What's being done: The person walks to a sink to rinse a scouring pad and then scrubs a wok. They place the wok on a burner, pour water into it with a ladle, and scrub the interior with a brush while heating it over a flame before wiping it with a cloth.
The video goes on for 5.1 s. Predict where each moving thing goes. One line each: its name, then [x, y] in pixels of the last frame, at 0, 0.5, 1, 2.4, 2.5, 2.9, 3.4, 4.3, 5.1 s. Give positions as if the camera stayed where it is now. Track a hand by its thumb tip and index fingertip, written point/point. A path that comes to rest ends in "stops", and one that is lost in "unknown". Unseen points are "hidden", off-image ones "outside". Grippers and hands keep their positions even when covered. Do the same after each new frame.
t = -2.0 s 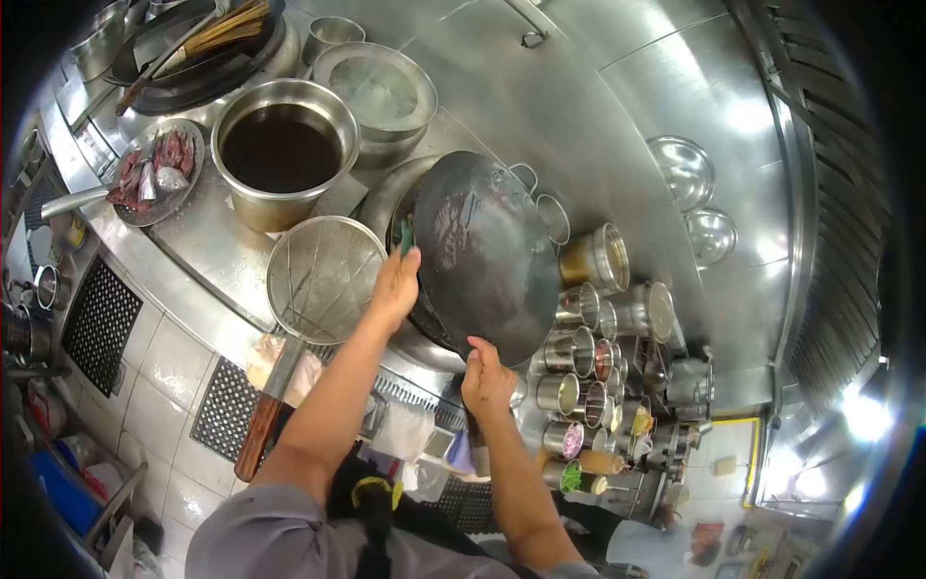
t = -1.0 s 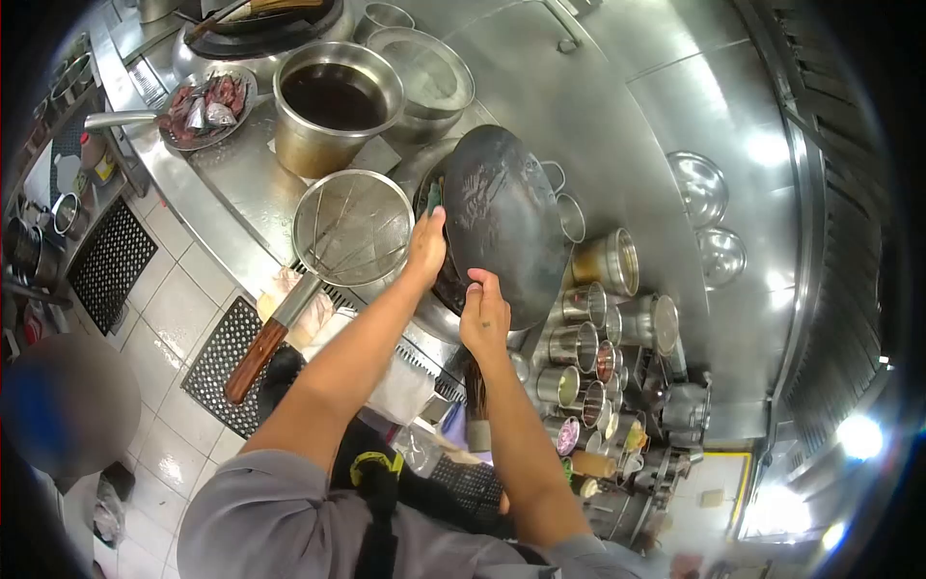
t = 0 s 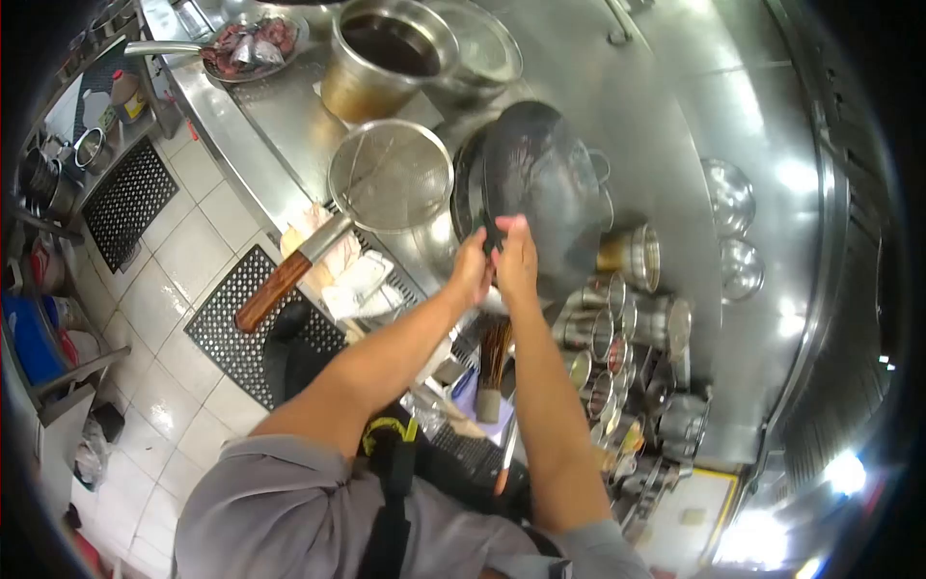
large black wok: [541, 200] [552, 212] [596, 256] [611, 254] [611, 254] [620, 244] [615, 267] [590, 297] [585, 315]
dark green scouring pad: [488, 239] [490, 289] [492, 305] [619, 250] [617, 237] [614, 227] [593, 291] [588, 319] hidden
left hand: [482, 231]/[494, 235] [470, 281]/[479, 286] [549, 292]/[553, 285] [533, 287]/[524, 286] [533, 287]/[524, 284] [536, 284]/[528, 282] [544, 300]/[533, 296] [591, 290]/[568, 271] [638, 343]/[621, 331]
right hand: [518, 216]/[498, 220] [487, 328]/[478, 321] [507, 318]/[499, 313] [627, 248]/[617, 246] [622, 242]/[612, 243] [617, 224]/[612, 225] [591, 297]/[581, 292] [584, 323]/[573, 311] [581, 333]/[583, 328]

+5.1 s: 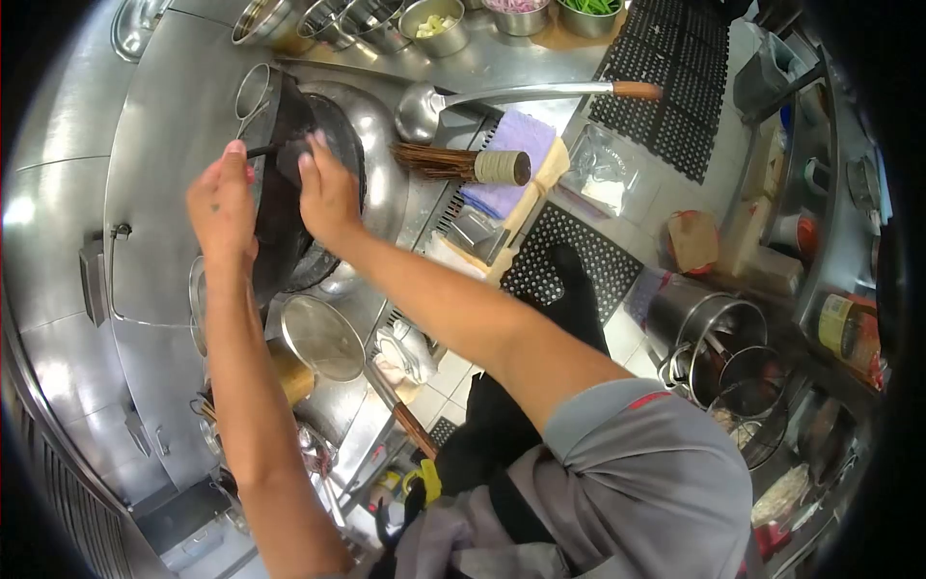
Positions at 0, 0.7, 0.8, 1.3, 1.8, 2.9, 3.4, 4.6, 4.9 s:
large black wok: [278, 195] [300, 190] [308, 188] [285, 183] [282, 189] [272, 215] [304, 142] hidden hidden
dark green scouring pad: hidden hidden hidden hidden hidden [447, 187] [809, 186] hidden hidden
left hand: [235, 136]/[245, 170] [273, 117]/[285, 145] [287, 131]/[297, 157] [297, 137]/[311, 160] [297, 124]/[309, 146] [307, 239]/[310, 259] [421, 149]/[409, 131] [674, 6]/[669, 7] outside
right hand: [309, 159]/[312, 141] [328, 205]/[321, 219] [338, 200]/[333, 214] [334, 145]/[333, 157] [330, 218]/[322, 230] [472, 163]/[459, 157] [829, 193]/[825, 186] unknown

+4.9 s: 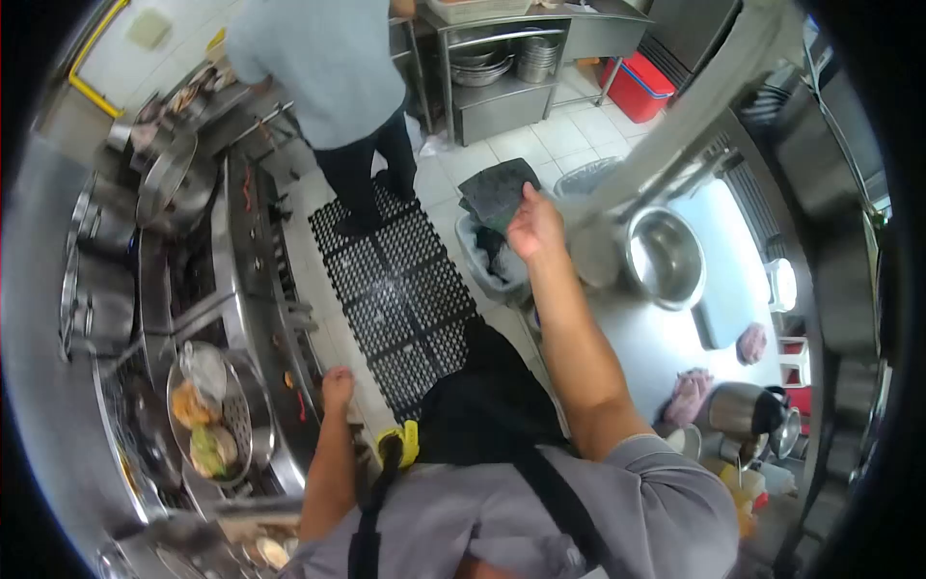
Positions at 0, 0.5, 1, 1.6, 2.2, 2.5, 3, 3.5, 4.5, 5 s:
dark green scouring pad: [499, 193] [527, 86] [626, 82] outside [612, 2] outside outside outside outside outside
small steel bowl of shrimp: hidden hidden hidden [545, 11] [545, 11] [545, 11] [547, 14] [562, 27] [563, 15] [563, 15]
left hand: [344, 368]/[347, 370] [314, 322]/[313, 331] [370, 118]/[367, 120] [358, 6]/[353, 7] [558, 80]/[557, 84] outside [561, 15]/[547, 10] [558, 24]/[546, 20] [550, 7]/[546, 9] outside
right hand: [525, 180]/[520, 177] [547, 86]/[541, 81] [639, 84]/[630, 76] outside outside outside outside outside outside outside

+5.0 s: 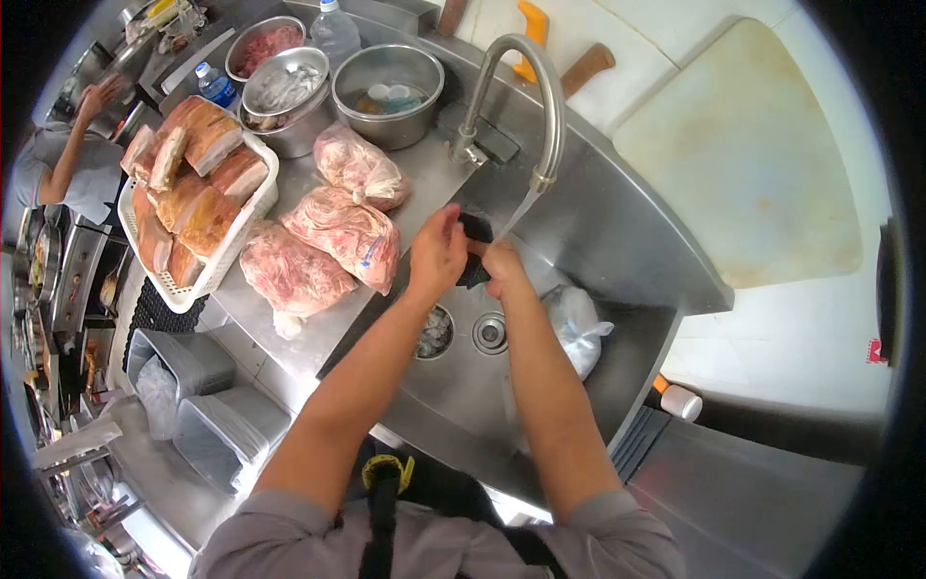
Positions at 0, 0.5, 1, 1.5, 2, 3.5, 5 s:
dark green scouring pad: [473, 249] [503, 284] [520, 420] [527, 432] [527, 424] [520, 426] [86, 273]
small steel bowl of shrimp: [430, 331] [430, 331] [430, 322] [468, 267] [485, 284] [485, 284] hidden
left hand: [460, 228]/[454, 210] [491, 178]/[476, 152] [427, 324]/[405, 330] [459, 268]/[440, 257] [461, 243]/[457, 229] [479, 176]/[473, 171] [111, 399]/[112, 389]
right hand: [466, 239]/[465, 235] [511, 283]/[507, 268] [521, 414]/[524, 404] [532, 426]/[535, 413] [530, 417]/[533, 404] [521, 420]/[525, 405] [80, 272]/[85, 259]

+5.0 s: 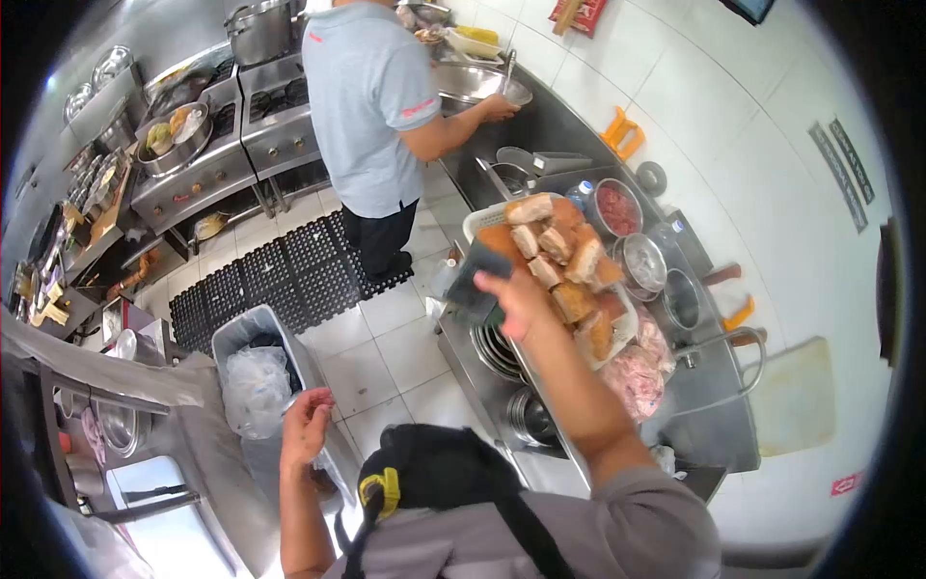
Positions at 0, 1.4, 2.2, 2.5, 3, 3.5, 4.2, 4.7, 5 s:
left hand: [324, 406]/[328, 394] [250, 266]/[252, 268] [199, 246]/[201, 252] [154, 233]/[158, 235] [120, 346]/[124, 347] [66, 348]/[69, 350] [52, 382]/[54, 383] unknown
right hand: [477, 276]/[475, 263] [480, 114]/[481, 119] [294, 88]/[294, 93] [240, 162]/[241, 165] [74, 239]/[77, 242] [60, 257]/[61, 259] [29, 277]/[30, 279] [36, 261]/[37, 261] [54, 273]/[56, 269]

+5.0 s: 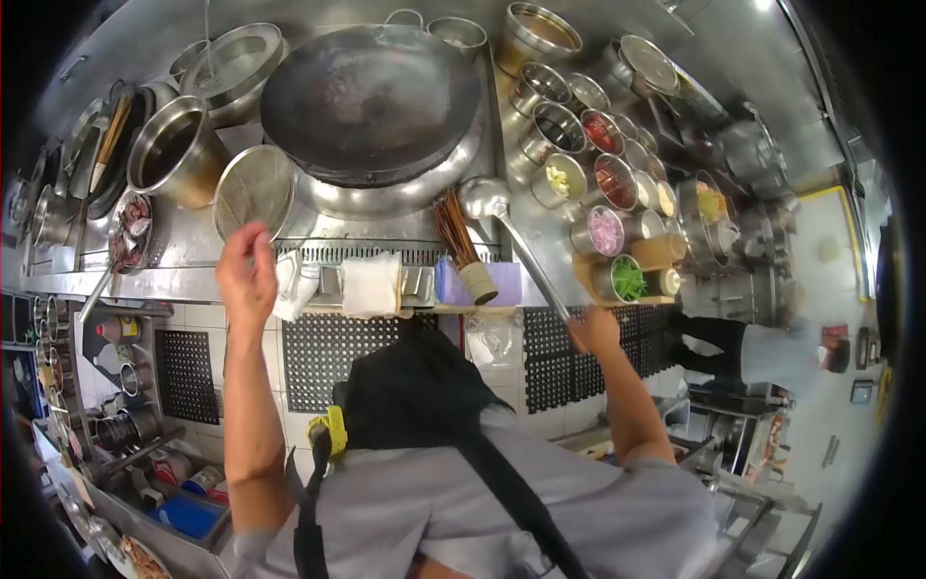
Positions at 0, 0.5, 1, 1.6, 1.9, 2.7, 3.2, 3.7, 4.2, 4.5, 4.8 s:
long steel ladle with wooden grip: [524, 249] [558, 239] [309, 40] [251, 61] [301, 81] [420, 189] [414, 183] [312, 52] [244, 66] [289, 49] [363, 111]
left hand: [262, 238]/[260, 227] [341, 174]/[339, 164] [331, 179]/[324, 181] [330, 178]/[328, 177] [319, 173]/[300, 154] [319, 155]/[323, 159] [327, 155]/[326, 153] [291, 202]/[297, 209] [243, 210]/[251, 229] [260, 112]/[267, 115] [324, 72]/[330, 69]
right hand: [574, 321]/[586, 319] [577, 334]/[584, 336] [291, 88]/[310, 56] [235, 50]/[236, 58] [273, 86]/[264, 99] [503, 286]/[474, 239] [501, 262]/[476, 222] [317, 110]/[325, 71] [230, 60]/[236, 64] [278, 42]/[280, 52] [382, 139]/[381, 121]

